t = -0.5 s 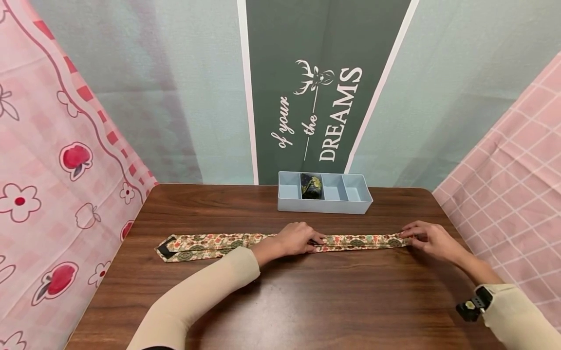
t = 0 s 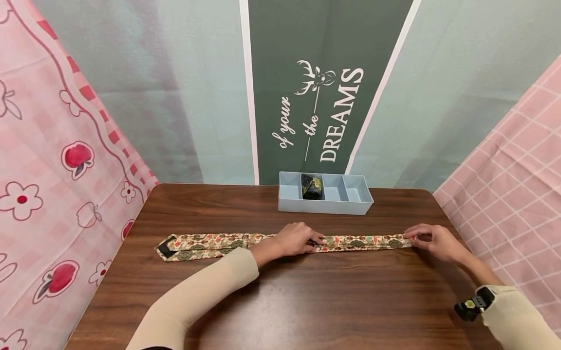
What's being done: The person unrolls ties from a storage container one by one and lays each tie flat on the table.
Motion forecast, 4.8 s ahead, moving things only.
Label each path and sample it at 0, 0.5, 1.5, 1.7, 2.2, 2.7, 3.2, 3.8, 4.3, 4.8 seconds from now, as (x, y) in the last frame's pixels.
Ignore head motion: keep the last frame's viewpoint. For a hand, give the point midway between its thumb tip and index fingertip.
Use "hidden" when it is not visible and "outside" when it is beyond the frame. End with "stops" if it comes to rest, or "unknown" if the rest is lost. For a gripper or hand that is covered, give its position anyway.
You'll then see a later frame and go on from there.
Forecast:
left hand: (327, 249) (325, 248) (276, 220) (260, 219) (225, 221) (201, 230) (190, 238) (187, 241) (191, 247) (189, 245)

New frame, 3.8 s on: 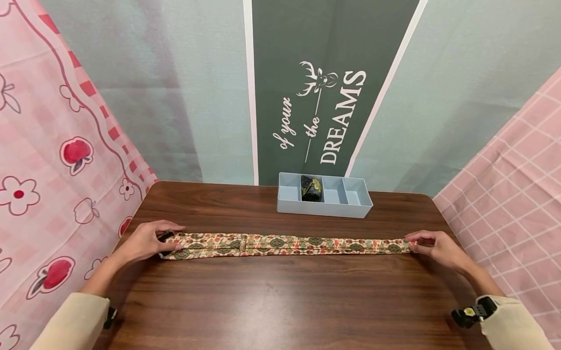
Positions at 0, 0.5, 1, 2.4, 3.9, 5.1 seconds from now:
cream tie with red and green pattern: (285, 245) (285, 245) (285, 245) (296, 221) stops
left hand: (185, 240) (188, 246) (187, 244) (196, 213) (207, 219) (236, 192)
right hand: (417, 246) (416, 246) (416, 245) (429, 223) (418, 227) (411, 199)

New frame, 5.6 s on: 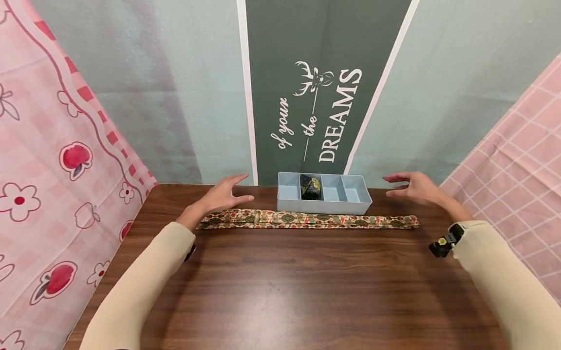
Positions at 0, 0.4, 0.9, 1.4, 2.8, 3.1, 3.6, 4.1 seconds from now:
left hand: (255, 186) (271, 186) (287, 189) (295, 188) (304, 188) unknown
right hand: (394, 187) (378, 184) (361, 182) (344, 183) (314, 188) (312, 188) (313, 186) (314, 184)

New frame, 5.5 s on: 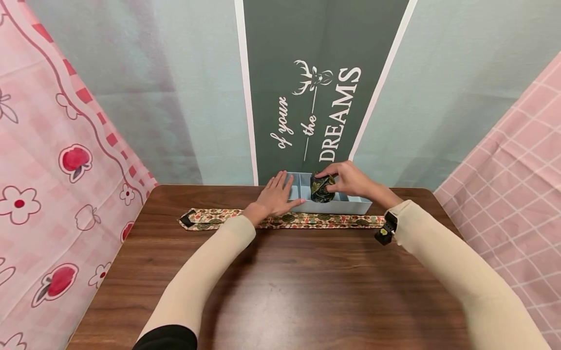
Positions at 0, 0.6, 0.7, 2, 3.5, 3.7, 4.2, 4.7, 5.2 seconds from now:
navy tie with green flowers: (323, 189) (326, 201) (327, 205) (338, 238) (335, 241) stops
left hand: (304, 188) (303, 190) (305, 193) (329, 230) (336, 238) (332, 241) (327, 247) stops
right hand: (326, 182) (332, 197) (333, 201) (343, 235) (344, 237) (346, 237) (351, 239) stops

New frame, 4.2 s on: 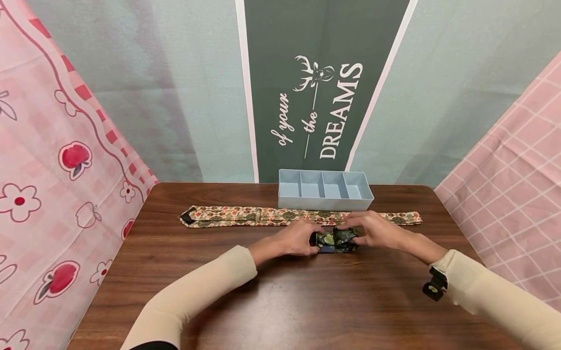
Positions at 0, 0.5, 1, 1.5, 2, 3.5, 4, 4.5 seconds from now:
left hand: (328, 244) (327, 246) (326, 246) (322, 247) (321, 247) (344, 249) (340, 249) (335, 248)
right hand: (352, 236) (353, 239) (355, 236) (363, 239) (374, 238) (365, 238) stops

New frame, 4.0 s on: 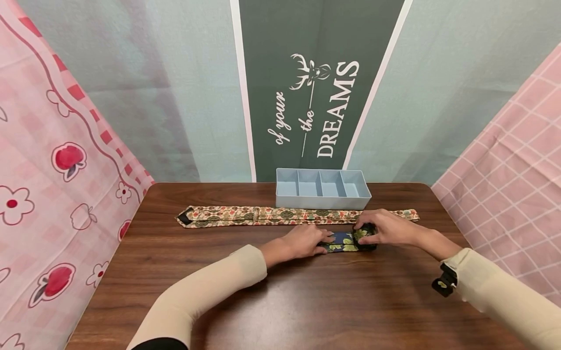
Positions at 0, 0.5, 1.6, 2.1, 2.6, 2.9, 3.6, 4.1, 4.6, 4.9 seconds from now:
navy tie with green flowers: (345, 240) (342, 240) (338, 238) (334, 238) (334, 238) (335, 238) (343, 238) (343, 238) (341, 238) (338, 238)
left hand: (338, 248) (333, 247) (322, 245) (316, 245) (316, 245) (323, 244) (342, 246) (340, 247) (337, 247) (333, 247)

